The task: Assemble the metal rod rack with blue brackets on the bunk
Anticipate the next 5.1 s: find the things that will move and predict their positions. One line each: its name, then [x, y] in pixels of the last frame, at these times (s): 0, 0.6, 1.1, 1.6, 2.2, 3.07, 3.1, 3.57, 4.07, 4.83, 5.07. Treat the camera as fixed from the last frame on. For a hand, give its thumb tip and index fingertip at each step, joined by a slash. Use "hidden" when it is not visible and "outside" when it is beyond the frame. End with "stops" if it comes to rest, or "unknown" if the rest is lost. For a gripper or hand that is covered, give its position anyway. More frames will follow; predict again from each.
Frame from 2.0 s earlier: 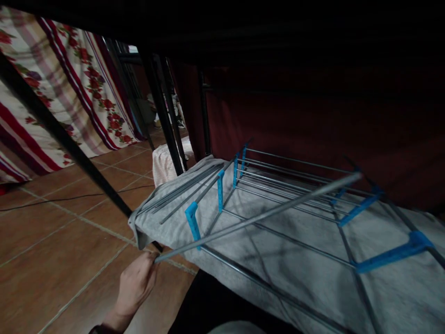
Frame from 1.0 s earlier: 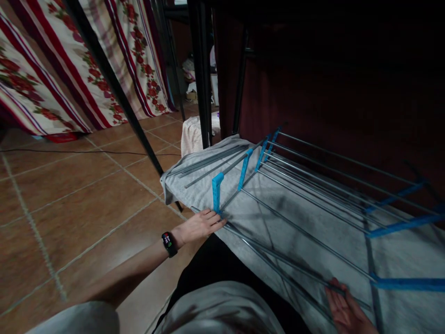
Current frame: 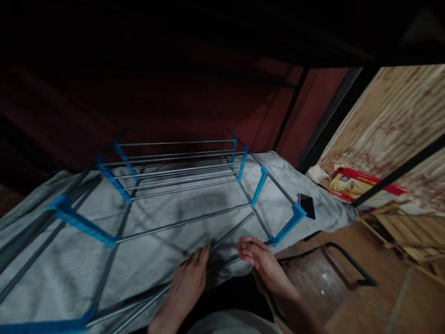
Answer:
gray metal rod: [191, 263] [228, 251] [234, 251] [232, 253] [208, 243] [187, 231] [187, 231] [183, 229] [177, 221] stops
left hand: [201, 263]/[212, 247] [236, 253]/[245, 237] [238, 255]/[247, 239] [237, 256]/[247, 239] [216, 240]/[222, 226] [219, 217]/[225, 208] [219, 216]/[225, 208] [218, 214]/[225, 206] [216, 211]/[225, 203] stops
right hand: [246, 243]/[242, 241] [303, 224]/[302, 214] [298, 224]/[298, 211] [296, 226]/[300, 212] [295, 244]/[300, 229] [258, 210]/[260, 200] [258, 209]/[260, 199] [255, 205]/[257, 195] stops

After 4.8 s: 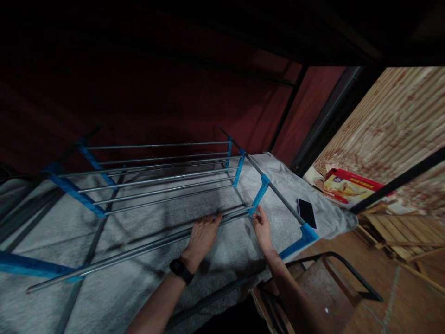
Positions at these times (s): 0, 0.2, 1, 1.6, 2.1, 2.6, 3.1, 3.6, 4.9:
gray metal rod: [161, 244] [160, 243] [185, 242] [184, 247] [184, 246] [188, 243] [186, 244] [179, 244] [174, 241]
left hand: [211, 226]/[221, 216] [212, 225]/[222, 215] [202, 234]/[210, 222] [168, 256]/[179, 238] [97, 316]/[100, 295] unknown
right hand: [254, 219]/[256, 206] [254, 218]/[256, 206] [248, 236]/[252, 221] [223, 250]/[216, 237] [192, 257]/[177, 252] [176, 259]/[159, 256] [153, 268]/[134, 269] [132, 273]/[104, 277] [66, 281]/[58, 274]

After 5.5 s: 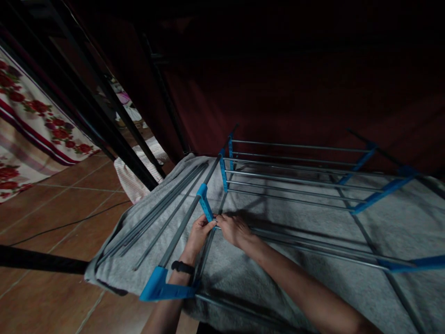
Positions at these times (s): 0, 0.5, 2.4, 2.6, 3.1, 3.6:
right hand: [218, 222]/[215, 219] [221, 224]/[219, 224] [252, 231]/[254, 228] [254, 231]/[255, 231] [256, 232]/[258, 234] [266, 255]/[250, 246]

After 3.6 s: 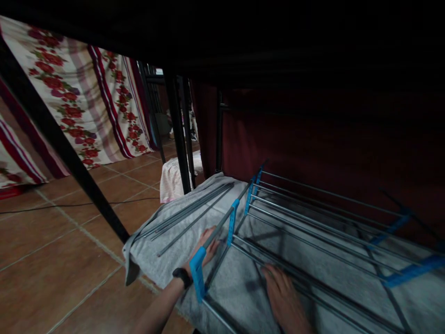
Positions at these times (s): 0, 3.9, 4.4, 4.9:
gray metal rod: [199, 217] [309, 287] [316, 288] [307, 271]
left hand: [216, 241]/[221, 229] [274, 280]/[284, 267] [278, 275]/[286, 263] [278, 266]/[283, 257]
right hand: [277, 287]/[262, 272] outside/[394, 333] [339, 282]/[326, 277] [239, 243]/[234, 240]

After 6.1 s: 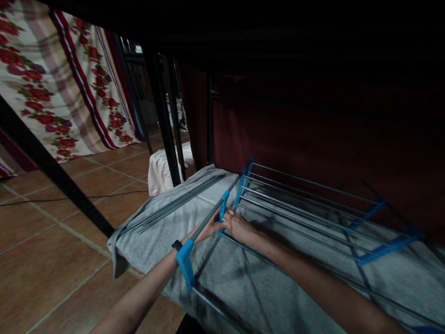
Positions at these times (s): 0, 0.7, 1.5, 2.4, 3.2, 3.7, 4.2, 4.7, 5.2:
gray metal rod: [292, 250] [293, 252] [301, 256] [305, 254] [300, 252] [302, 253] [300, 252] [299, 251] [290, 251]
right hand: [223, 223]/[220, 222] [223, 220]/[222, 221] [226, 219]/[223, 218] [239, 227]/[242, 223] [246, 227]/[249, 226] [258, 235]/[263, 231] [262, 236]/[266, 235] [263, 238]/[266, 237] [264, 240]/[270, 244]

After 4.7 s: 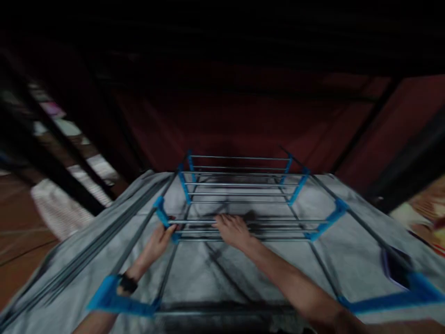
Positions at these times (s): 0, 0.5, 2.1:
gray metal rod: [245, 222] [238, 226] [230, 225]
left hand: [175, 227]/[176, 227] [176, 237]/[177, 227] [78, 277]/[82, 265]

